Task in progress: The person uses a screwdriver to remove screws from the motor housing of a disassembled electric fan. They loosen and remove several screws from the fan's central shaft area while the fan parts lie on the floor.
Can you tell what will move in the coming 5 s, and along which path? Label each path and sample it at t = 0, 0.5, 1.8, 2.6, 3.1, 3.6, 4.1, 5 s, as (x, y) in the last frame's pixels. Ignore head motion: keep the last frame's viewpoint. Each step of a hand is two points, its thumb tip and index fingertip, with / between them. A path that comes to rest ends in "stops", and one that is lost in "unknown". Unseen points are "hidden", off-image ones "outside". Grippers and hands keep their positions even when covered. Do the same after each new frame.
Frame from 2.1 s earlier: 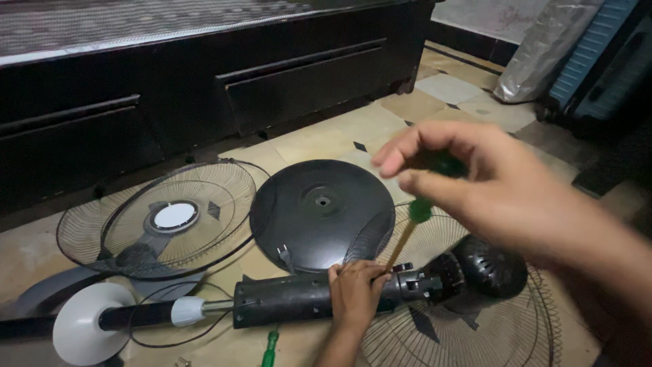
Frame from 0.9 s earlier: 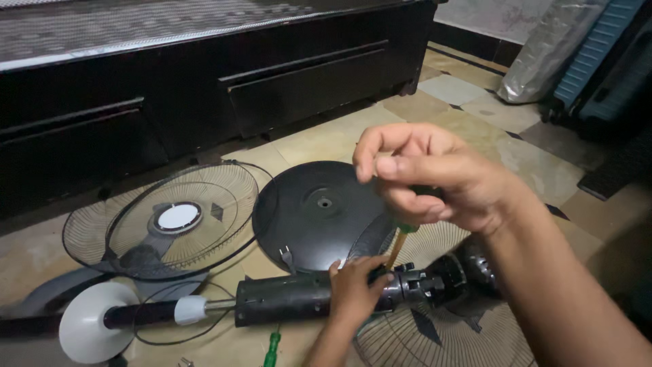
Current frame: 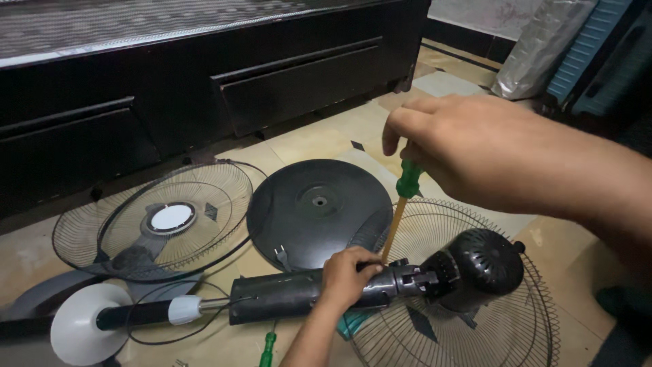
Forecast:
long screwdriver with green handle and yellow shaft: (405, 195) (389, 201) (389, 211) (456, 221) (451, 224) (438, 226) (433, 234) (408, 235)
left hand: (382, 268)/(381, 258) (385, 268)/(375, 263) (382, 273)/(381, 260) (387, 295)/(377, 265) stops
right hand: (404, 166)/(396, 144) (372, 171)/(373, 151) (384, 189)/(397, 178) (495, 198)/(490, 174) (484, 208)/(480, 187) (470, 218)/(463, 194) (466, 231)/(453, 202) (429, 242)/(442, 219)

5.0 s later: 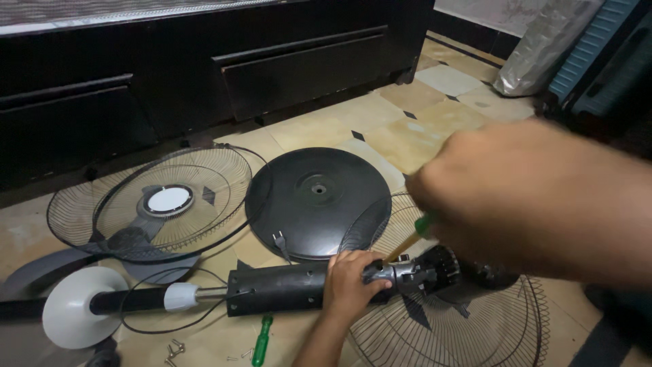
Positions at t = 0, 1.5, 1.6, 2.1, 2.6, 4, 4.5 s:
long screwdriver with green handle and yellow shaft: (424, 226) (417, 246) (416, 246) (413, 244) (409, 243) (400, 238) (403, 223)
left hand: (389, 286)/(380, 255) (392, 285)/(378, 255) (391, 284)/(379, 256) (391, 285)/(379, 255) (391, 285)/(378, 254) (385, 268)/(381, 260) (385, 268)/(378, 260)
right hand: (447, 234)/(460, 211) (482, 258)/(466, 246) (483, 261)/(465, 246) (453, 275)/(431, 251) (464, 266)/(464, 240) (383, 268)/(378, 223) (423, 231)/(425, 229)

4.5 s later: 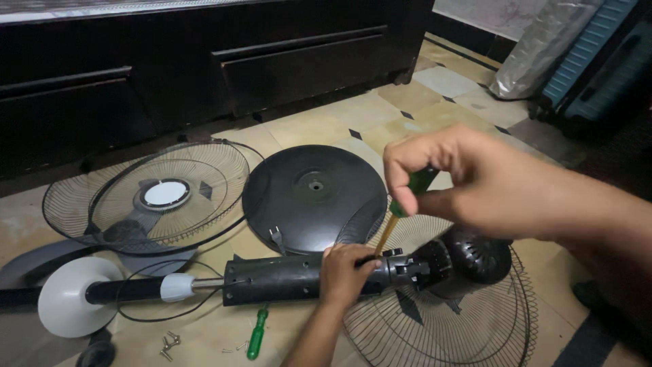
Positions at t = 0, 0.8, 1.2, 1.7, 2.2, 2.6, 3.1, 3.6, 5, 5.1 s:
long screwdriver with green handle and yellow shaft: (397, 210) (419, 206) (420, 205) (422, 190) (404, 166) (403, 158) (403, 157) (398, 158) (401, 166) (401, 165)
left hand: (380, 261)/(374, 253) (374, 262)/(375, 239) (397, 258)/(387, 231) (414, 220)/(405, 212) (401, 207)/(390, 201) (393, 207)/(383, 202) (392, 207)/(384, 203) (395, 207)/(377, 205) (383, 214)/(388, 202) (387, 215)/(388, 203)
right hand: (416, 219)/(419, 215) (455, 93)/(439, 87) (455, 93)/(440, 90) (448, 60)/(436, 65) (423, 107)/(430, 108) (426, 110)/(411, 120) (442, 114)/(416, 130) (395, 102)/(409, 85) (408, 127)/(429, 113) (389, 120)/(440, 105)

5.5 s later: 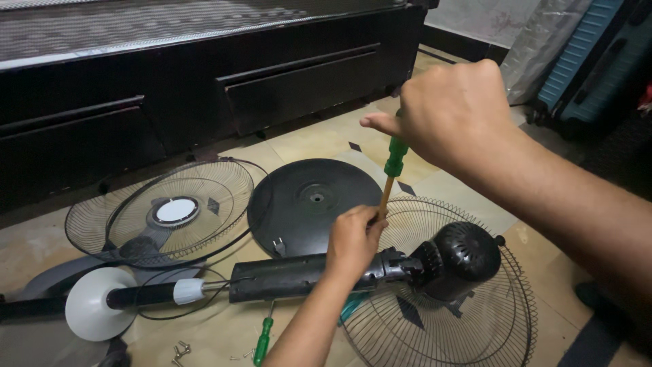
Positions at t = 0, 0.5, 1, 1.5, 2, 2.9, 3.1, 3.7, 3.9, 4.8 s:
left hand: (384, 222)/(383, 212) (382, 226)/(381, 215) (382, 229)/(381, 218) (382, 230)/(381, 220) (380, 233)/(381, 224) (381, 232)/(382, 223) (382, 234)/(382, 226) (383, 235)/(383, 230) (383, 237)/(384, 230) (385, 222)/(391, 220)
right hand: (369, 129)/(436, 125) (387, 129)/(425, 119) (397, 124)/(403, 110) (407, 128)/(394, 120) (387, 135)/(360, 116) (362, 116)/(400, 106) (372, 140)/(360, 111) (376, 151)/(359, 117) (390, 143)/(393, 131) (381, 157)/(395, 111)

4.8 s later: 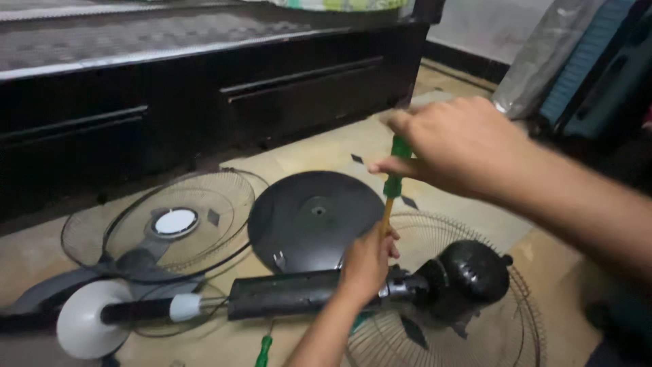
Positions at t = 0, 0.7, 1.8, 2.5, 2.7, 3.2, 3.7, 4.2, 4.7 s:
long screwdriver with green handle and yellow shaft: (391, 195) (394, 198) (404, 208) (386, 211) (386, 210) (396, 198) (415, 193) (417, 206) (524, 231)
left hand: (387, 235)/(393, 233) (362, 318)/(352, 262) (388, 258)/(386, 250) (384, 260)/(383, 255) (381, 258)/(384, 250) (388, 254)/(390, 252) (384, 247)/(384, 242) (373, 295)/(357, 250) (373, 319)/(350, 270)
right hand: (385, 172)/(400, 125) (374, 177)/(391, 166) (413, 185)/(389, 169) (394, 190)/(366, 162) (415, 185)/(412, 154) (390, 184)/(391, 124) (404, 164)/(427, 149) (415, 201)/(422, 197) (530, 203)/(534, 214)

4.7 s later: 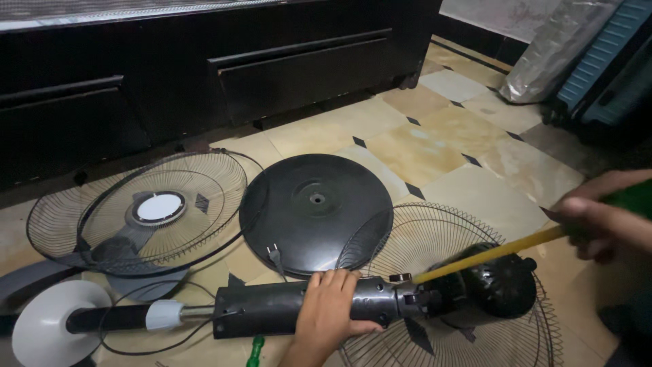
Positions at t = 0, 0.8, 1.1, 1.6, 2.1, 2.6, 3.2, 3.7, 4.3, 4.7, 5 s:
long screwdriver with green handle and yellow shaft: (555, 232) (497, 269) (308, 266) (283, 269) (286, 261) (283, 257) (280, 266) (357, 258) (361, 260) (361, 264) (358, 269)
left hand: (381, 333)/(355, 274) (347, 305)/(339, 238) (276, 272)/(290, 245) (241, 277)/(246, 271) (243, 270)/(248, 267) (243, 267)/(250, 263) (257, 277)/(253, 265) (348, 259)/(343, 263) (348, 260)/(342, 264) (349, 263)/(342, 269) (349, 266)/(341, 270)
right hand: (566, 201)/(567, 213) (494, 248)/(492, 241) (309, 293)/(314, 260) outside (230, 361)/(231, 354) (276, 299)/(273, 288) (357, 276)/(357, 270) (368, 265)/(368, 260) (400, 294)/(395, 285) (391, 309)/(390, 302) (399, 309)/(399, 303)

